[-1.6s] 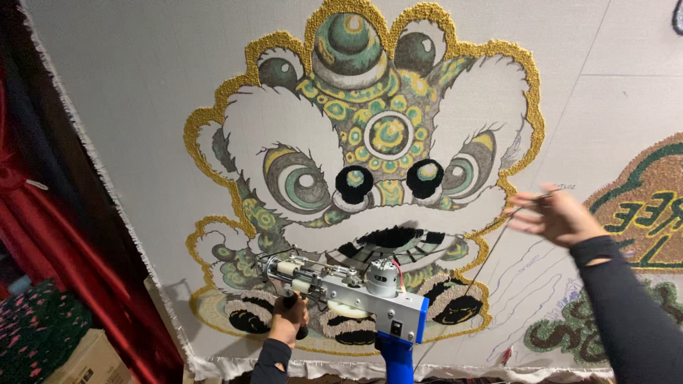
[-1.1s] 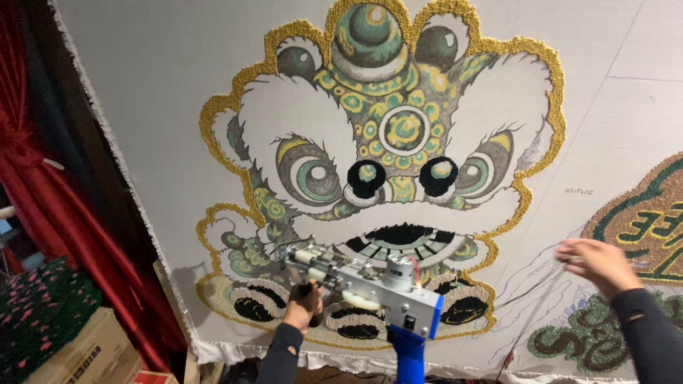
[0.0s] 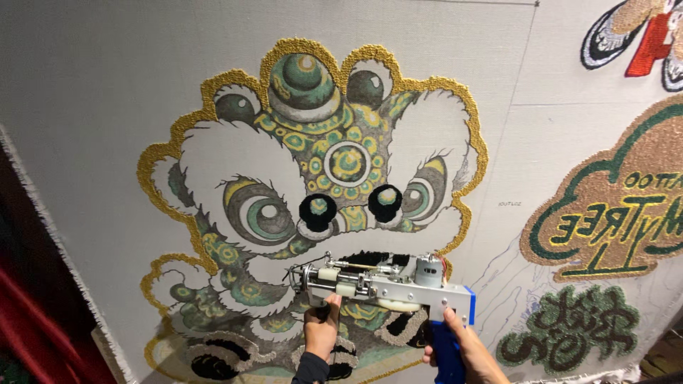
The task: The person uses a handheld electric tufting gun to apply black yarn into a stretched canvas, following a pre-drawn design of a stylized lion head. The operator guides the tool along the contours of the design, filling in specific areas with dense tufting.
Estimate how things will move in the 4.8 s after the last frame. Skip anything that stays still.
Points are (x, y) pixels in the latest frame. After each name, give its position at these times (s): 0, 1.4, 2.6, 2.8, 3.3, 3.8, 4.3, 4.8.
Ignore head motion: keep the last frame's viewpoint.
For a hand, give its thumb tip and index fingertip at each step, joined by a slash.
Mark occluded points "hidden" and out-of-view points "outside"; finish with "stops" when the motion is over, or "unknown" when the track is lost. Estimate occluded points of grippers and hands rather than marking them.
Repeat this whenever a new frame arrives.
silver and blue tufting gun: (397, 293) (421, 317) (436, 328) (444, 330) (462, 347) (516, 367) outside outside
black yarn strand: hidden (358, 363) (372, 381) (376, 382) outside outside outside outside
left hand: (338, 299)/(338, 298) (361, 306)/(363, 311) (374, 319)/(375, 324) (373, 332)/(379, 322) (397, 340)/(395, 336) (437, 362)/(440, 361) outside outside
right hand: (448, 310)/(432, 327) (476, 351)/(441, 361) (492, 358)/(453, 376) (494, 363)/(459, 379) (517, 379)/outside outside outside outside

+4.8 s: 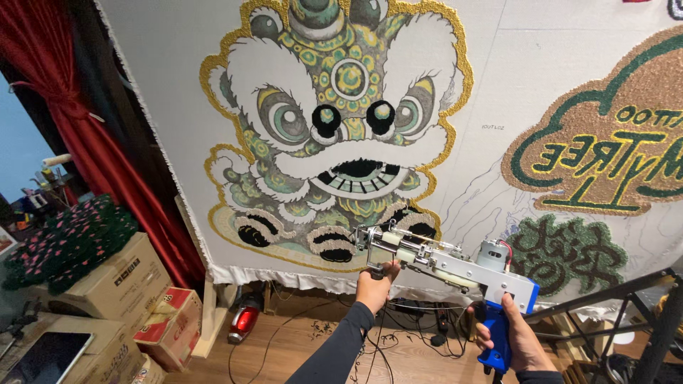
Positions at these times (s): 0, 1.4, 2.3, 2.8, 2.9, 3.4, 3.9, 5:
silver and blue tufting gun: (457, 268) (437, 256) (426, 246) (440, 249) (444, 247) (452, 218) (396, 155) (300, 205)
black yarn strand: (382, 320) (366, 313) (362, 312) (367, 316) (370, 312) (379, 267) (380, 247) (439, 155)
left hand: (399, 266)/(394, 271) (383, 257)/(380, 260) (372, 246)/(373, 251) (384, 248)/(384, 251) (387, 250)/(388, 248) (386, 217)/(391, 215) (337, 166)/(346, 169) (266, 215)/(266, 218)
right hand: (507, 295)/(470, 310) (477, 279)/(454, 294) (469, 266)/(440, 284) (484, 270)/(452, 288) (489, 269)/(454, 287) (496, 259)/(463, 254) (391, 299)/(406, 308) (438, 89)/(440, 85)

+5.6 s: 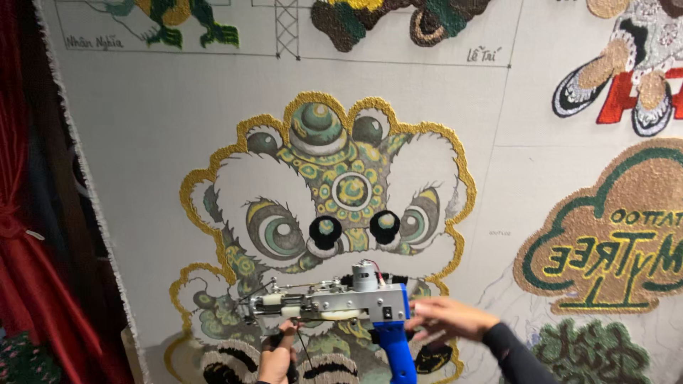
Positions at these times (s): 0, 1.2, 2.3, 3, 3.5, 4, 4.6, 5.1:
silver and blue tufting gun: (336, 304) (381, 286) (403, 264) (402, 256) (406, 253) stops
black yarn strand: (305, 352) (332, 326) (347, 302) (346, 298) (351, 294) stops
left hand: (291, 327)/(295, 321) (334, 294)/(337, 295) (360, 262)/(360, 265) (361, 254)/(362, 253) (368, 248)/(371, 250) (372, 251)/(371, 256) stops
right hand: (419, 304)/(407, 308) (421, 304)/(409, 312) (416, 288)/(412, 290) (404, 278)/(399, 283) stops

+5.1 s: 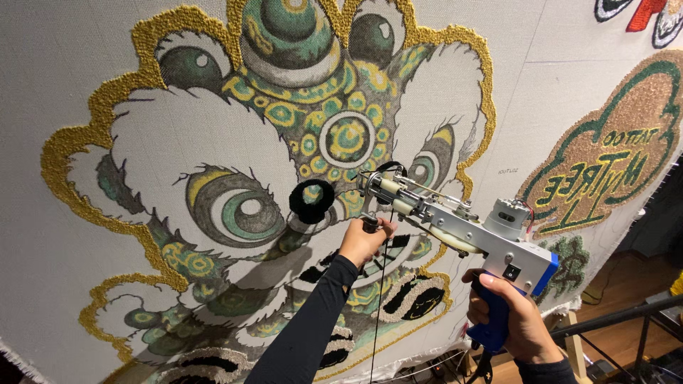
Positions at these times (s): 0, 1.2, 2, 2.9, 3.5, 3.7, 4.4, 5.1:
silver and blue tufting gun: (465, 230) (445, 286) (431, 286) (434, 290) (434, 289) (435, 288) (440, 289) (448, 289)
black yarn strand: (382, 288) (375, 331) (365, 344) (367, 349) (365, 348) (368, 346) (372, 346) (372, 341)
left hand: (394, 226)/(388, 232) (386, 284)/(383, 279) (374, 292)/(370, 294) (374, 293)/(368, 288) (373, 292)/(369, 289) (375, 292)/(370, 289) (379, 292)/(373, 289) (380, 287)/(376, 293)
right hand: (487, 276)/(466, 280) (474, 320)/(472, 328) (473, 313)/(444, 328) (490, 317)/(445, 334) (490, 316)/(445, 333) (493, 317)/(446, 334) (499, 318)/(450, 334) (512, 323)/(464, 326)

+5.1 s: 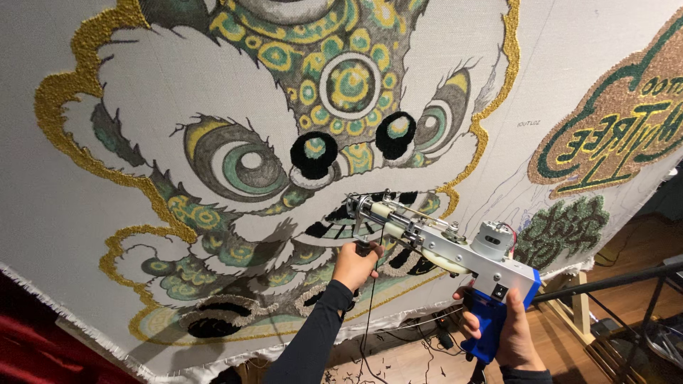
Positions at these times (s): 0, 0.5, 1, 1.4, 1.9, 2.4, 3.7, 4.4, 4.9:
silver and blue tufting gun: (452, 253) (457, 247) (458, 233) (457, 232) (456, 230) (453, 231) (422, 220) (414, 217) (413, 218)
black yarn strand: (371, 299) (374, 290) (385, 277) (384, 275) (385, 273) (385, 274) (374, 265) (375, 257) (376, 256)
left hand: (382, 247)/(378, 253) (388, 236)/(386, 241) (394, 219)/(384, 230) (393, 217)/(382, 230) (392, 218)/(381, 229) (391, 219)/(379, 230) (369, 206)/(358, 216) (360, 194)/(352, 203) (359, 192)/(349, 201)
right hand: (518, 291)/(466, 290) (513, 288)/(466, 285) (502, 273)/(460, 274) (498, 269)/(459, 269) (496, 267)/(460, 268) (494, 267)/(460, 264) (433, 250)/(424, 247) (410, 248)/(412, 252) (408, 258)/(410, 264)

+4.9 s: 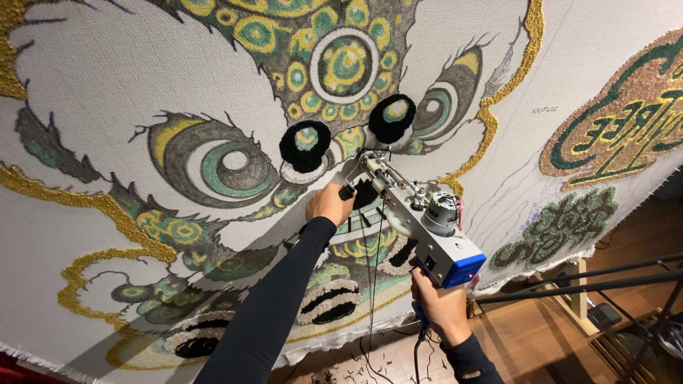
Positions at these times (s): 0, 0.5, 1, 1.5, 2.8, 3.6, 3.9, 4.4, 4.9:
silver and blue tufting gun: (418, 224) (420, 222) (420, 219) (418, 217) (421, 213) (421, 207) (420, 204) (410, 197) (416, 194)
black yarn strand: (377, 265) (376, 263) (376, 260) (375, 257) (363, 248) hidden hidden hidden hidden
left hand: (355, 193)/(345, 203) (355, 189)/(346, 191) (354, 186)/(345, 185) (353, 184)/(344, 185) (355, 181)/(345, 181) (358, 178)/(351, 184) (361, 178)/(354, 183) (365, 173)/(360, 183) (368, 169)/(364, 182)
right hand: (415, 272)/(418, 278) (414, 269)/(415, 272) (413, 270)/(415, 270) (412, 270)/(414, 270) (413, 268)/(416, 266) (419, 261)/(425, 248) (426, 261)/(432, 247) (433, 256)/(436, 243) (442, 253)/(443, 229)

